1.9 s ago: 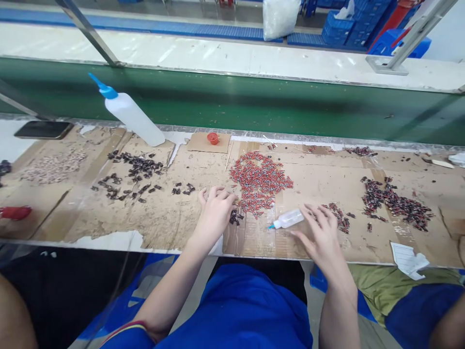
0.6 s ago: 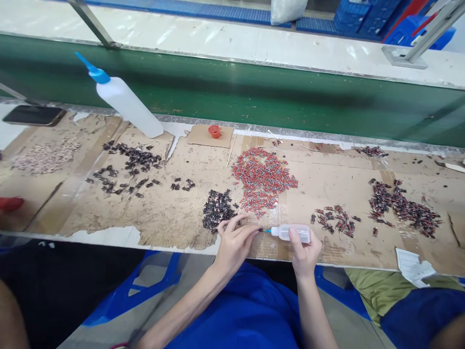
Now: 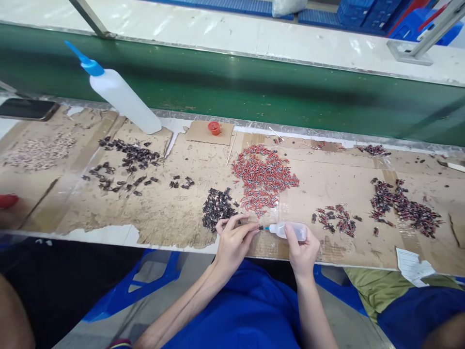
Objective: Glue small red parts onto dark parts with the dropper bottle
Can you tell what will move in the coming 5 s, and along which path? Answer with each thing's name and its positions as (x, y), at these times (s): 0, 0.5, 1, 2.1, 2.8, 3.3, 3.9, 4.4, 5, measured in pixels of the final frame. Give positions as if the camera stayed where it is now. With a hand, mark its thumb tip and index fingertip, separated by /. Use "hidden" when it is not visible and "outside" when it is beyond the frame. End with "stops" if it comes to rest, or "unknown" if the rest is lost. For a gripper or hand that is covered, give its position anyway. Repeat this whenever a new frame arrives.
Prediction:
small clear dropper bottle with blue tip: (289, 231) (289, 232) (296, 230) (302, 231) (302, 231) (302, 231) (302, 231) (302, 231) (311, 230)
small dark part: (261, 228) (261, 228) (257, 226) (249, 220) (262, 224) (268, 228) (273, 233) hidden hidden
small red part: hidden hidden hidden hidden (263, 223) (269, 227) (273, 232) hidden hidden
left hand: (255, 226)/(259, 227) (255, 226)/(258, 227) (251, 225)/(259, 222) (244, 222)/(249, 219) (258, 226)/(264, 221) (264, 231)/(270, 227) (268, 234)/(275, 232) (243, 207)/(250, 199) (229, 203)/(239, 205)
right hand: (286, 224)/(283, 228) (287, 225)/(284, 229) (294, 224)/(300, 217) (263, 210)/(258, 209) (263, 224)/(264, 221) (269, 229)/(271, 224) (274, 236)/(273, 229) (320, 229)/(331, 214) (301, 231)/(304, 219)

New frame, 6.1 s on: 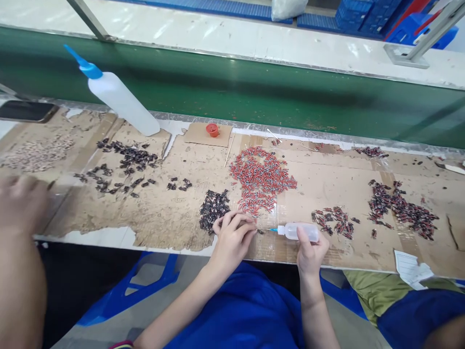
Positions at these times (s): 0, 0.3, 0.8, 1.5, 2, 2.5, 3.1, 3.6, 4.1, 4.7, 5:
small clear dropper bottle with blue tip: (299, 232) (304, 233) (296, 233) (292, 230) (291, 232) (302, 232) (308, 252) stops
small dark part: (261, 232) (262, 232) (262, 231) (263, 231) (263, 230) (263, 230) (246, 225) (251, 217) (259, 212) (262, 212) (262, 215)
left hand: (253, 227)/(256, 232) (255, 227)/(261, 229) (257, 229)/(259, 232) (258, 229)/(261, 232) (257, 229)/(262, 233) (258, 229)/(263, 230) (239, 226)/(248, 224) (246, 219)/(253, 215) (254, 215)/(260, 212) (258, 216)/(262, 212) (262, 218)/(265, 215)
right hand: (295, 226)/(293, 228) (303, 226)/(300, 227) (293, 228)/(291, 230) (289, 224)/(287, 228) (288, 224)/(285, 229) (300, 226)/(305, 222) (269, 206)/(270, 213) (262, 211)/(258, 209) (261, 213)/(259, 212) (265, 215)/(262, 216) (265, 217)/(263, 215)

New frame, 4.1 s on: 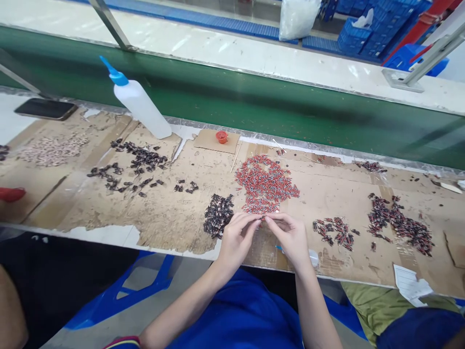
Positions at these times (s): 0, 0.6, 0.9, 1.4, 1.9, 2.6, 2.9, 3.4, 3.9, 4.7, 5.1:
small clear dropper bottle with blue tip: (312, 258) (312, 258) (312, 258) (312, 258) (314, 249) (296, 241) (293, 240) (292, 239) (291, 240) (292, 234) (308, 257)
small dark part: hidden hidden hidden hidden (254, 227) (262, 234) (263, 234) (262, 233) (263, 235) (249, 226) (242, 222)
left hand: (258, 222)/(264, 218) (262, 222)/(266, 219) (266, 224)/(269, 222) (238, 215)/(245, 215) (251, 226)/(254, 228) (258, 232)/(261, 233) (258, 232)/(261, 233) (258, 232)/(261, 233) (258, 231)/(260, 233) (244, 224)/(252, 225) (237, 224)/(244, 220)
right hand: (265, 220)/(263, 218) (269, 221)/(266, 222) (269, 224)/(267, 221) (308, 252)/(311, 232) (303, 252)/(307, 243) (291, 236)/(288, 237) (287, 236)/(284, 236) (288, 234)/(283, 234) (285, 235)/(281, 235) (293, 224)/(293, 220) (276, 203)/(272, 208)

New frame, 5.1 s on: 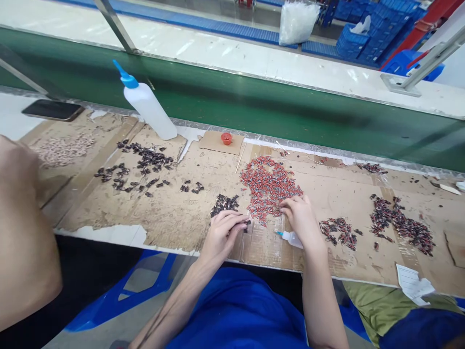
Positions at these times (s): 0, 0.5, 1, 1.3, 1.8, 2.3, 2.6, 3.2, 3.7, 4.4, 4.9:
small clear dropper bottle with blue tip: (293, 238) (293, 238) (293, 238) (293, 238) (293, 238) (293, 238) (293, 238) (301, 249) (315, 245) (308, 240) (303, 242)
small dark part: (248, 222) (258, 220) (269, 218) (271, 218) (273, 220) (275, 225) (301, 225) hidden hidden hidden hidden
small red part: hidden (276, 210) (271, 217) (272, 217) (273, 219) (275, 225) (301, 225) hidden hidden hidden hidden
left hand: (243, 224)/(250, 220) (254, 222)/(259, 220) (265, 223)/(269, 218) (268, 223)/(272, 220) (270, 224)/(273, 222) (272, 227)/(276, 227) (275, 229)/(277, 217) (238, 222)/(251, 227) (261, 235)/(265, 236) (261, 235)/(262, 240) (261, 236)/(264, 236)
right hand: (280, 204)/(276, 208) (278, 214)/(275, 209) (272, 218)/(270, 220) (275, 219)/(272, 222) (275, 222)/(273, 220) (279, 227)/(273, 221) (307, 229)/(303, 225) (296, 254)/(297, 244) (310, 244)/(309, 233) (310, 238)/(304, 234) (302, 239)/(297, 237)

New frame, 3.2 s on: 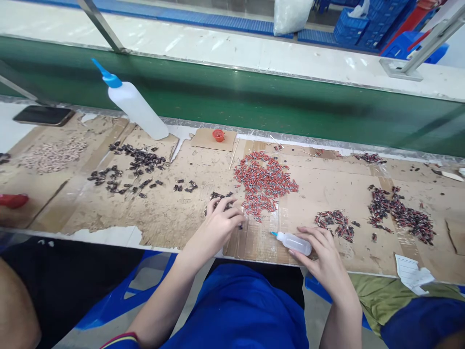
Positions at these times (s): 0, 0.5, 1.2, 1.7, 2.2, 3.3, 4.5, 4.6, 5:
small clear dropper bottle with blue tip: (296, 243) (309, 238) (303, 233) (298, 235) (288, 234) (287, 233) (282, 222) (281, 219) (292, 213)
small dark part: hidden (259, 232) (259, 232) (259, 233) (260, 231) (260, 232) (247, 224) stops
left hand: (233, 218)/(246, 222) (257, 230)/(261, 231) (256, 230)/(258, 235) (256, 232)/(259, 231) (255, 230)/(259, 233) (255, 230)/(259, 233) (243, 225)/(245, 223) stops
right hand: (292, 248)/(293, 238) (305, 238)/(304, 227) (305, 231)/(300, 228) (297, 233)/(292, 231) (285, 231)/(283, 230) (285, 229)/(282, 232) (286, 210)/(281, 209) (280, 205)/(275, 208) (268, 206)/(271, 211)

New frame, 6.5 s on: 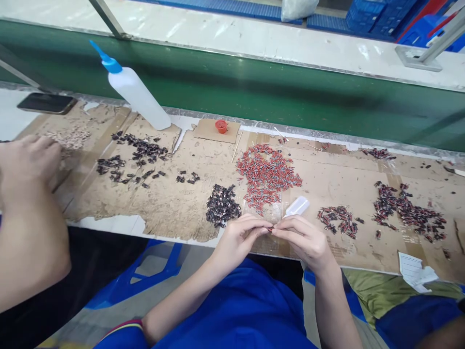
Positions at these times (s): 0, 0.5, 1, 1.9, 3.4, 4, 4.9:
small clear dropper bottle with blue tip: (296, 208) (296, 208) (296, 208) (295, 209) (284, 221) (285, 221) (299, 215)
left hand: (270, 228)/(275, 229) (270, 231)/(275, 230) (272, 235)/(279, 236) (236, 212)/(244, 215) (254, 220)/(256, 221) stops
right hand: (281, 234)/(268, 235) (281, 235)/(269, 235) (279, 237)/(279, 234) (293, 199)/(301, 200) (280, 217)/(278, 221) (281, 217)/(279, 222) (299, 208)/(307, 205)

